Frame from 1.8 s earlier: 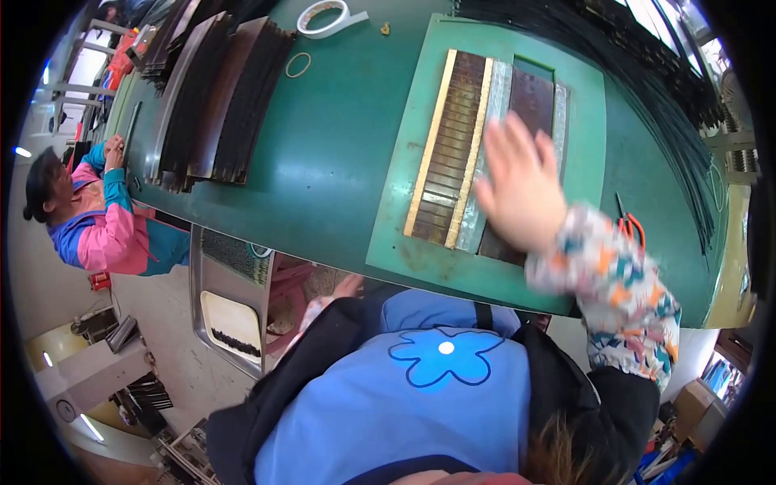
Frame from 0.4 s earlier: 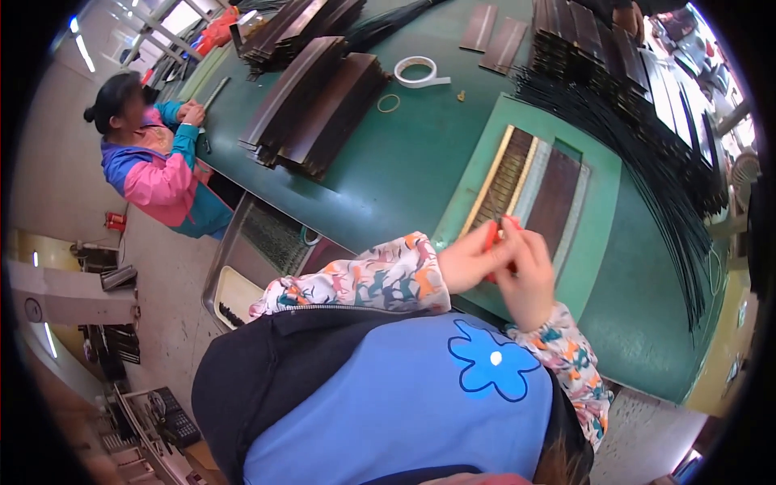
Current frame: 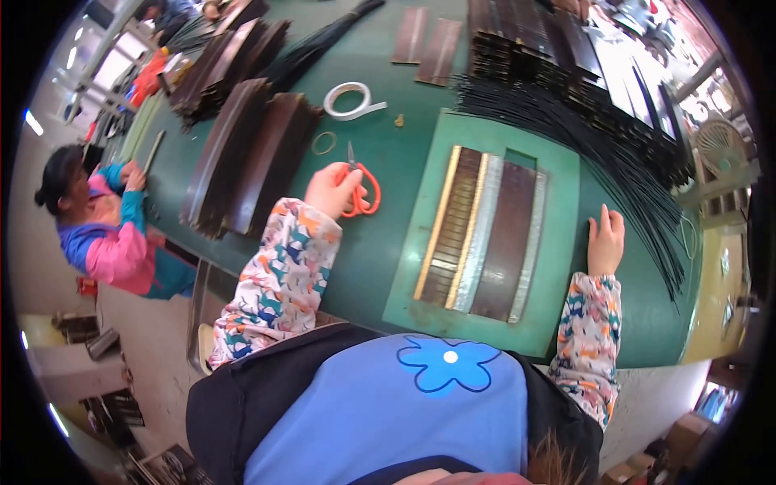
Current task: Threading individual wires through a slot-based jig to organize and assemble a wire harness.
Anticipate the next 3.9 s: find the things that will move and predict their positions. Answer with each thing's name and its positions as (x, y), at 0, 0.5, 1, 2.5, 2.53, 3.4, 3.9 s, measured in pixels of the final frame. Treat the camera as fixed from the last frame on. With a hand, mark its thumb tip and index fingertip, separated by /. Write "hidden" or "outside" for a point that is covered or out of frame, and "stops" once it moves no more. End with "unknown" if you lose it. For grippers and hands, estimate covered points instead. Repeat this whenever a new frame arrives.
red-handled scissors: (359, 186) (406, 152) hidden (399, 151) stops
small bundle of black wires: hidden hidden (579, 126) (550, 247) (547, 245) (536, 211) (542, 216)
thin black wire: hidden hidden hidden (575, 176) (570, 189) (547, 195) (551, 201)
thin black wire: hidden hidden hidden (561, 163) (556, 176) (543, 185) (554, 189)
left hand: (359, 172)/(360, 175) (405, 146)/(400, 139) (435, 137)/(435, 125) (466, 237)/(491, 218) (466, 235)/(492, 214) (470, 197)/(485, 182) (471, 198)/(492, 174)
right hand: (594, 220)/(604, 206) (568, 143)/(581, 129) (570, 130)/(575, 123) (560, 162)/(560, 162) (556, 171)/(556, 172) (535, 184)/(538, 184) (540, 189)/(554, 195)

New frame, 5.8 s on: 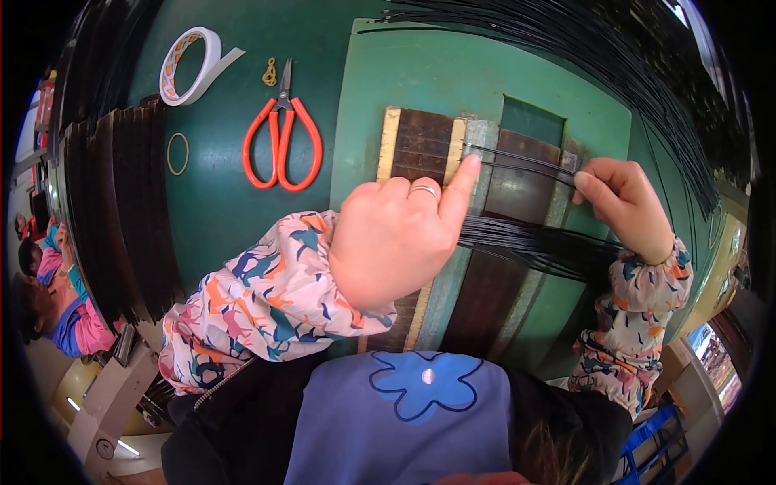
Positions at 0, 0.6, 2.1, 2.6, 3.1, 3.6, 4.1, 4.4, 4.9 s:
small bundle of black wires: (558, 249) (564, 253) (551, 260) (553, 258) (556, 258) (538, 262) (536, 259) (546, 260) (550, 262)
thin black wire: hidden hidden (557, 223) (557, 223) (557, 223) (552, 220) (547, 212) (552, 207) (563, 213)
left hand: (433, 209)/(469, 166) (430, 212)/(469, 159) (443, 224)/(454, 201) (414, 243)/(469, 174) (416, 239)/(468, 172) (422, 251)/(446, 225) (427, 241)/(452, 215) (418, 250)/(470, 186) (428, 244)/(472, 197)
right hand: (576, 185)/(583, 205) (624, 193)/(638, 196) (566, 207)/(572, 208) (556, 192)/(572, 202) (594, 198)/(611, 206) (525, 219)/(534, 211) (515, 199)/(519, 196) (535, 203)/(547, 206) (556, 213)/(569, 211)

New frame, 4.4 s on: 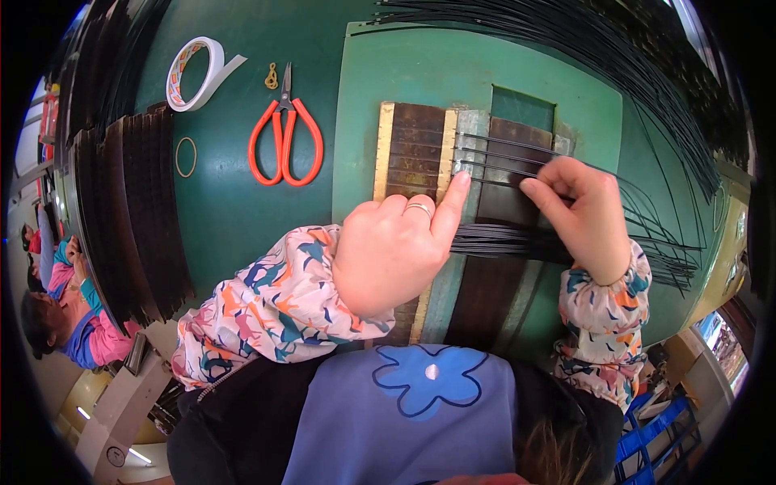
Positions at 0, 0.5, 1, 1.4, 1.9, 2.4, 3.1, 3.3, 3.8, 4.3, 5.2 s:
small bundle of black wires: (546, 244) (550, 246) (548, 261) (546, 256) (540, 252) (553, 254) (548, 277) (542, 275) (531, 269) (529, 267) (545, 276)
thin black wire: hidden hidden hidden hidden hidden hidden (550, 253) (543, 233) (530, 223) (529, 222) (540, 229)
left hand: (420, 241)/(466, 174) (430, 234)/(469, 185) (441, 250)/(458, 218) (436, 239)/(449, 209) (435, 234)/(461, 196) (426, 233)/(458, 188) (439, 259)/(448, 234) (436, 250)/(448, 224) (436, 245)/(451, 213) (437, 243)/(459, 202) (433, 258)/(456, 224)
right hand: (532, 189)/(544, 192) (553, 197)/(566, 195) (514, 255)/(518, 249) (552, 216)/(560, 216) (536, 203)/(548, 203) (595, 196)/(609, 200) (545, 253)/(548, 250) (541, 230)/(543, 226) (524, 216)/(527, 213) (523, 213)/(528, 208) (551, 237)/(560, 235)

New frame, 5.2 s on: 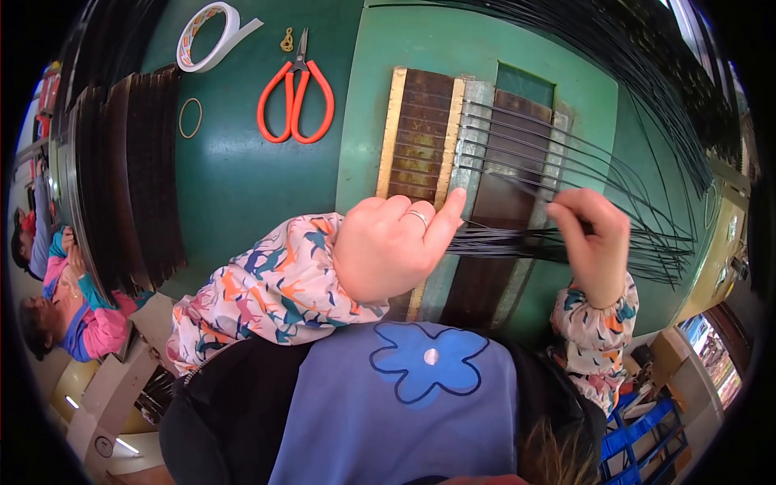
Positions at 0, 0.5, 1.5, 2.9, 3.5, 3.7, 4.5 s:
small bundle of black wires: (546, 245) (535, 242) (516, 266) (532, 245) (530, 270) (535, 271) (533, 265)
thin black wire: (552, 205) (537, 200) (537, 202) (537, 202) (537, 202) hidden hidden
left hand: (435, 227)/(459, 191) (429, 227)/(459, 185) (438, 256)/(456, 233) (427, 229)/(467, 190) (414, 248)/(446, 215) (421, 252)/(452, 225) (428, 238)/(457, 200)
right hand: (550, 208)/(559, 207) (520, 200)/(531, 197) (501, 231)/(511, 223) (530, 224)/(541, 219) (531, 227)/(533, 223) (521, 216)/(525, 214) (517, 213)/(532, 215)

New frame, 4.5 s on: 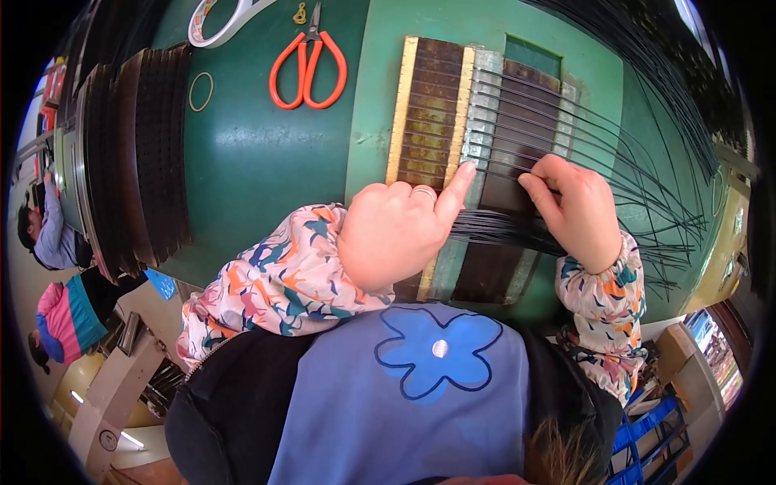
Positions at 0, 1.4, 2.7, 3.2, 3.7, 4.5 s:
small bundle of black wires: (546, 235) (542, 239) (537, 265) (542, 257) (541, 259) (534, 270)
thin black wire: hidden (543, 206) (551, 191) hidden hidden hidden
thin black wire: hidden hidden (513, 253) (542, 213) (541, 208) (544, 205)
left hand: (440, 208)/(469, 168) (427, 229)/(449, 205) (442, 256)/(459, 230) (425, 236)/(442, 215) (431, 244)/(446, 232) (437, 246)/(452, 238)
right hand: (529, 184)/(544, 187) (545, 206)/(550, 205) (503, 253)/(502, 246) (538, 211)/(541, 213) (533, 206)/(536, 208) (526, 226)/(537, 219)

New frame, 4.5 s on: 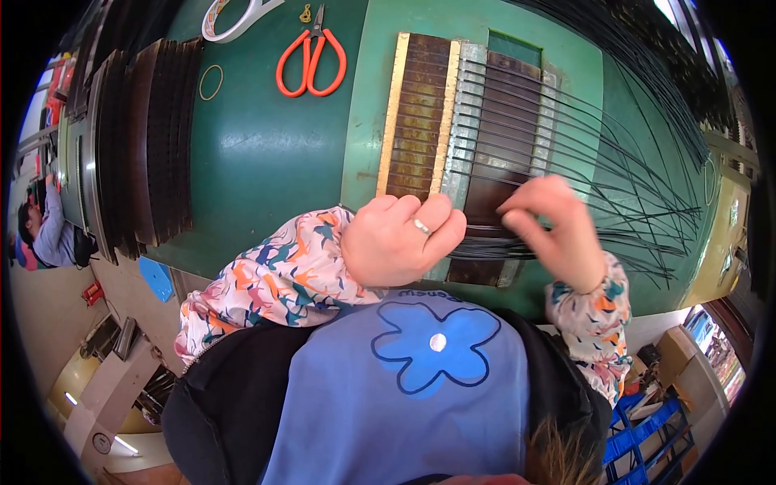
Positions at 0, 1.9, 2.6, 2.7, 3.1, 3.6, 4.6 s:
small bundle of black wires: (527, 246) (517, 249) (503, 245) (502, 245) (530, 240) (527, 243) (516, 253)
thin black wire: hidden hidden (503, 206) (501, 206) (526, 204) hidden hidden
left hand: (432, 226)/(445, 216) (427, 235)/(447, 223) (435, 228)/(441, 209) (436, 228)/(443, 207) (431, 224)/(449, 195) (424, 229)/(451, 205) (421, 240)/(451, 214)
right hand: (517, 206)/(528, 199) (508, 220)/(518, 216) (486, 202)/(490, 199) (484, 201)/(487, 199) (517, 203)/(532, 208) (519, 213)/(530, 212) (508, 220)/(514, 221)

